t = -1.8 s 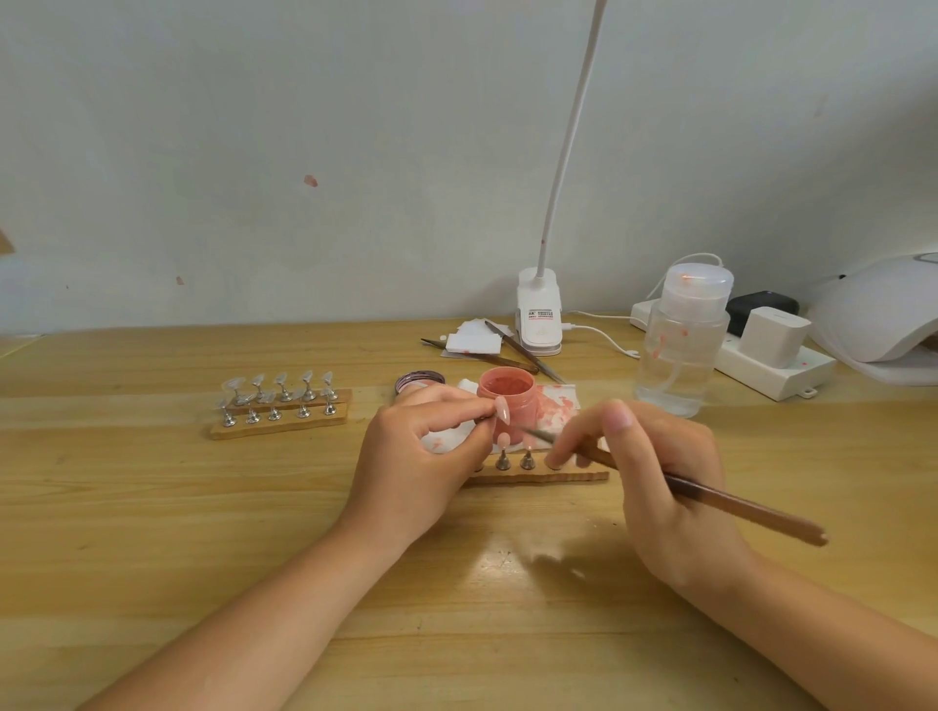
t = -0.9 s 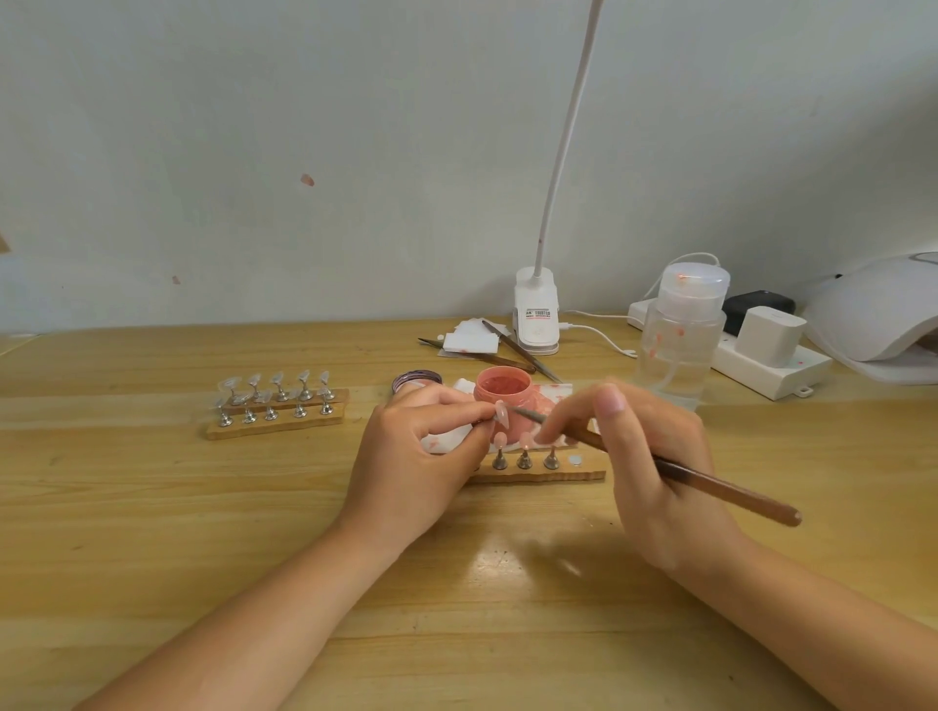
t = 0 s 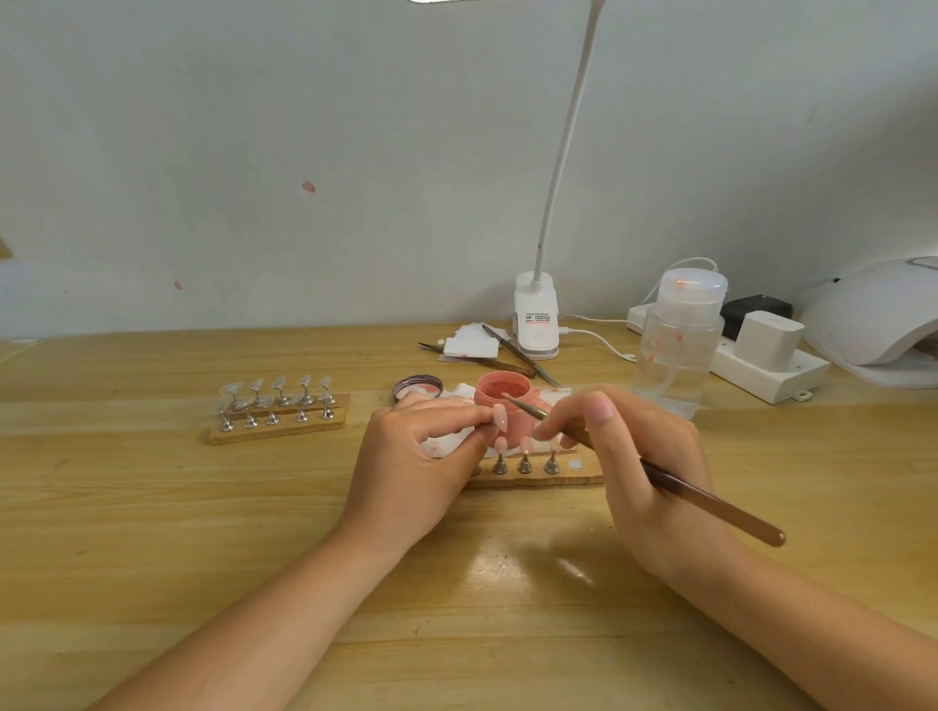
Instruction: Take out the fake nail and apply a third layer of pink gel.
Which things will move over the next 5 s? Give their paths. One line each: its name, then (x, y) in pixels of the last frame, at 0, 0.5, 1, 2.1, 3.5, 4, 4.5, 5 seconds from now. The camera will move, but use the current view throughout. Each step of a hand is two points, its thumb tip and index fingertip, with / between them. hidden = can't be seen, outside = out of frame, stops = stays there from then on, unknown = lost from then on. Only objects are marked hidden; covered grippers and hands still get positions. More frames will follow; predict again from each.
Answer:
brown-handled nail brush: (645, 469) (667, 468) (657, 477) (655, 436) (623, 479) (603, 449) stops
wooden stand with pink nail tips: (526, 474) (526, 474) (526, 474) (529, 473) (532, 469) (547, 459) (689, 429) outside
fake nail on metal peg: (500, 418) (499, 420) (498, 421) (565, 418) (583, 452) (604, 450) (739, 418) outside
left hand: (498, 422)/(516, 412) (507, 422)/(521, 412) (504, 423)/(517, 414) (543, 465)/(524, 410) (521, 483)/(511, 440) (544, 472)/(524, 421) (681, 450)/(653, 401) outside
right hand: (596, 389)/(542, 440) (607, 389)/(548, 446) (583, 401)/(542, 464) (552, 426)/(578, 399) (614, 434)/(570, 407) (585, 484)/(586, 448) (745, 458)/(727, 428) outside

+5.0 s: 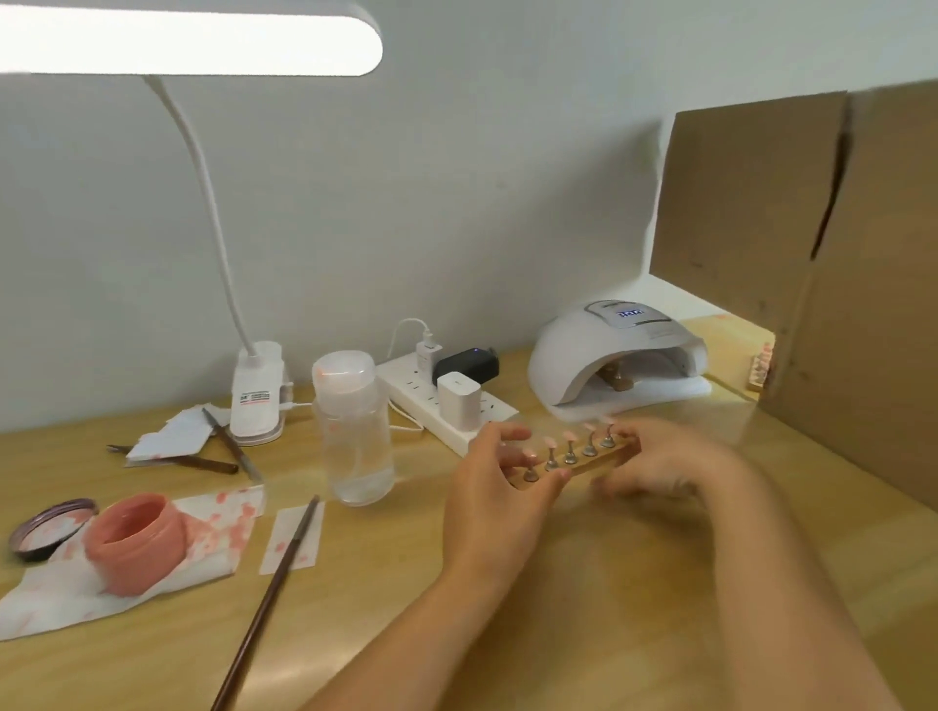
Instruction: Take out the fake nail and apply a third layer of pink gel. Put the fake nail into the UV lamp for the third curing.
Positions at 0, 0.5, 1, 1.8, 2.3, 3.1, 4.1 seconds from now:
wooden stand with pink nail tips: (572, 457) (593, 410) (590, 409) (591, 412) (587, 411) (629, 423) (611, 383)
fake nail on metal peg: (608, 432) (617, 391) (616, 390) (613, 388) (609, 387) (677, 414) hidden
wooden stand with pink nail tips: (616, 378) (616, 378) (621, 377) (742, 407) (744, 378) hidden hidden
left hand: (572, 467)/(543, 434) (597, 416)/(582, 392) (599, 413)/(581, 395) (595, 414)/(580, 397) (594, 416)/(580, 396) (610, 421)/(592, 382) (580, 415)/(559, 362)
right hand: (585, 486)/(585, 459) (647, 389)/(648, 380) (623, 383)/(647, 395) (726, 423)/(758, 457) (729, 382)/(728, 406) (666, 439)/(660, 414) (602, 375)/(634, 383)

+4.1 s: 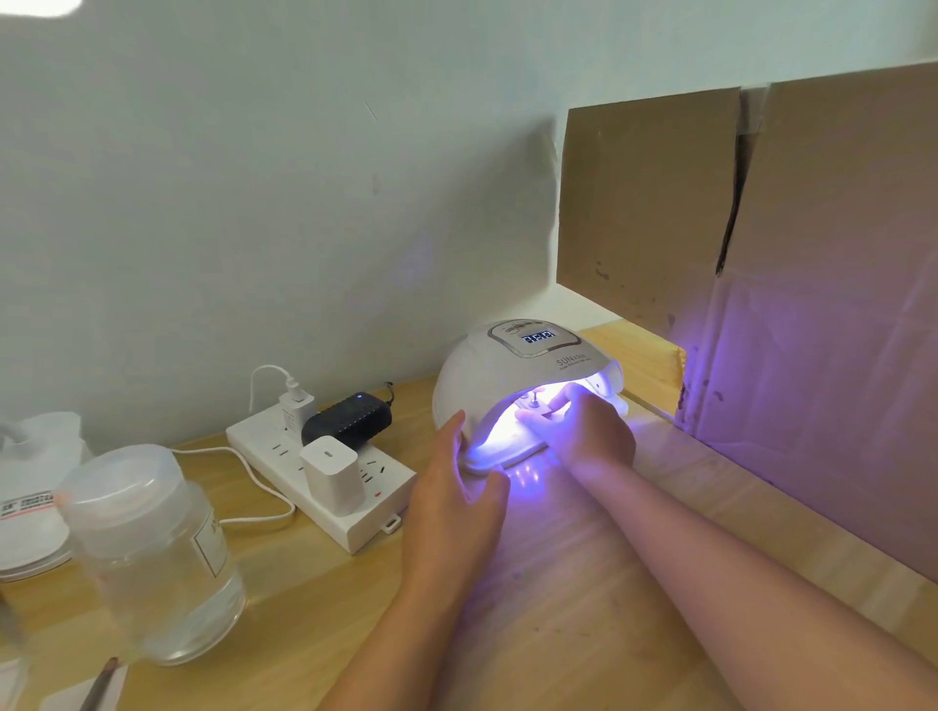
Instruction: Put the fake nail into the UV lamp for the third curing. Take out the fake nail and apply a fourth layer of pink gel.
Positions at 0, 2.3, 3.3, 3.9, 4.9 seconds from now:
brown-handled nail brush: (100, 685) (100, 685) outside outside outside
wooden stand with pink nail tips: (531, 409) (552, 394) (552, 394) (552, 394) hidden
left hand: (495, 467)/(466, 402) (230, 650)/(256, 560) unknown
right hand: (519, 405)/(554, 412) (421, 513)/(376, 551) outside outside outside

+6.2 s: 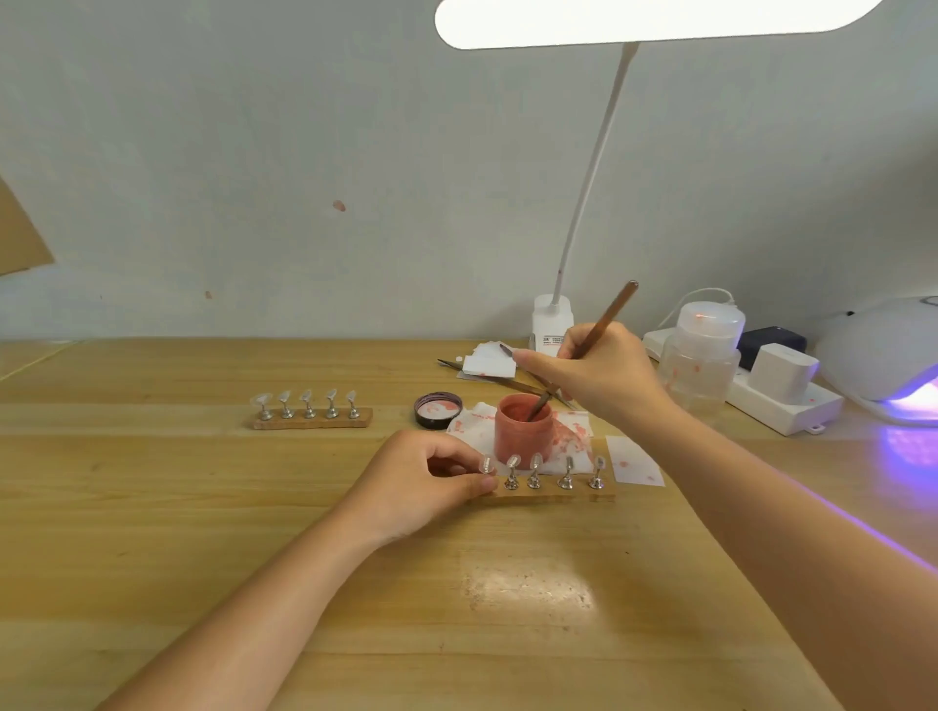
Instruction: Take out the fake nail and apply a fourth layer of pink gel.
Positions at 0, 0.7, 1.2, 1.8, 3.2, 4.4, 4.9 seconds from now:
brown-handled nail brush: (583, 349) (599, 335) (625, 337) (672, 423) (622, 519) (638, 523) (629, 524)
wooden stand with clear nail tips: (539, 485) (540, 486) (542, 487) (548, 488) (530, 502) stops
fake nail on metal peg: (487, 468) (488, 465) (489, 465) (494, 471) (498, 479) stops
right hand: (512, 343)/(562, 374) (539, 313)/(580, 355) (570, 314)/(604, 356) (610, 372)/(583, 414) (553, 455)/(524, 505) (556, 453)/(534, 501) (552, 456)/(525, 501)

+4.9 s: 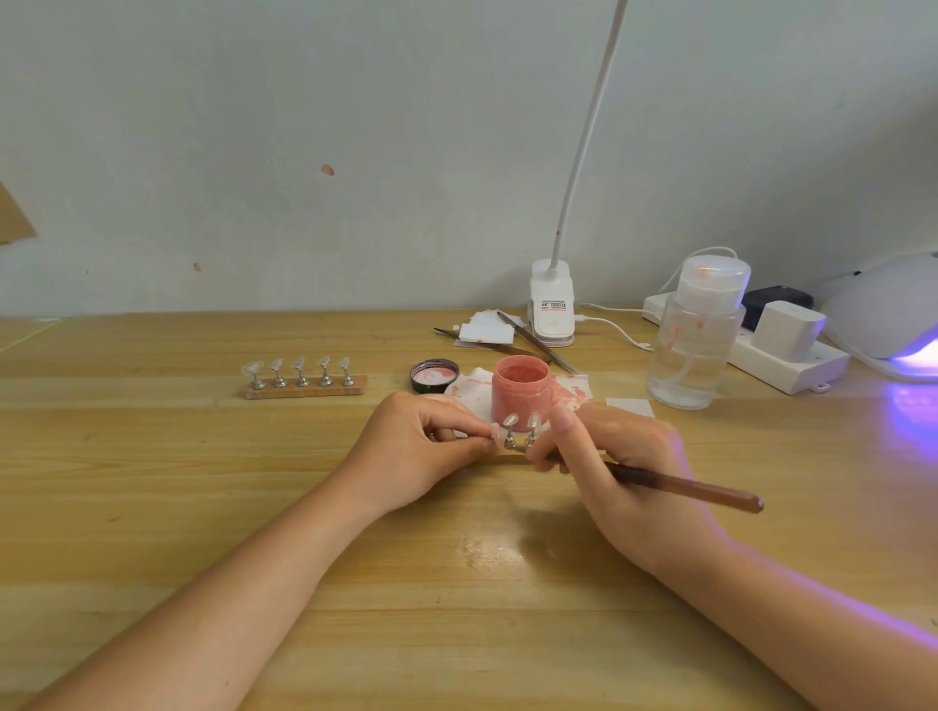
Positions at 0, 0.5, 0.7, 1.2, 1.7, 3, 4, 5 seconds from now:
brown-handled nail brush: (627, 474) (626, 473) (619, 469) (614, 467) (612, 465) (657, 447) (620, 464) (616, 461)
right hand: (548, 408)/(521, 458) (544, 409)/(519, 461) (538, 411)/(518, 467) (533, 410)/(516, 462) (522, 409)/(511, 458) (591, 378)/(548, 434) (539, 406)/(521, 464) (532, 407)/(517, 455)

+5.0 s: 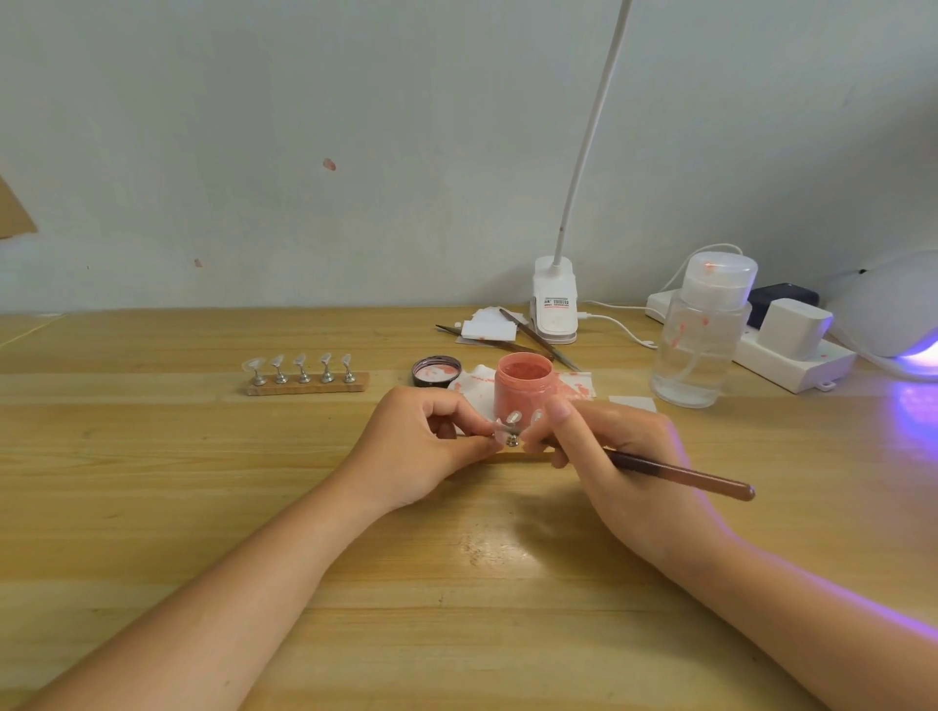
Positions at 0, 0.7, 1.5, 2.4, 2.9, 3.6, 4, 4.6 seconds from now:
brown-handled nail brush: (623, 459) (632, 468) (629, 468) (637, 460) (637, 465) (627, 459) (644, 458) (649, 451)
right hand: (538, 404)/(522, 452) (549, 403)/(518, 445) (545, 405)/(518, 451) (562, 391)/(528, 432) (546, 403)/(527, 462) (542, 398)/(525, 453) (561, 395)/(535, 456) (574, 385)/(539, 452)

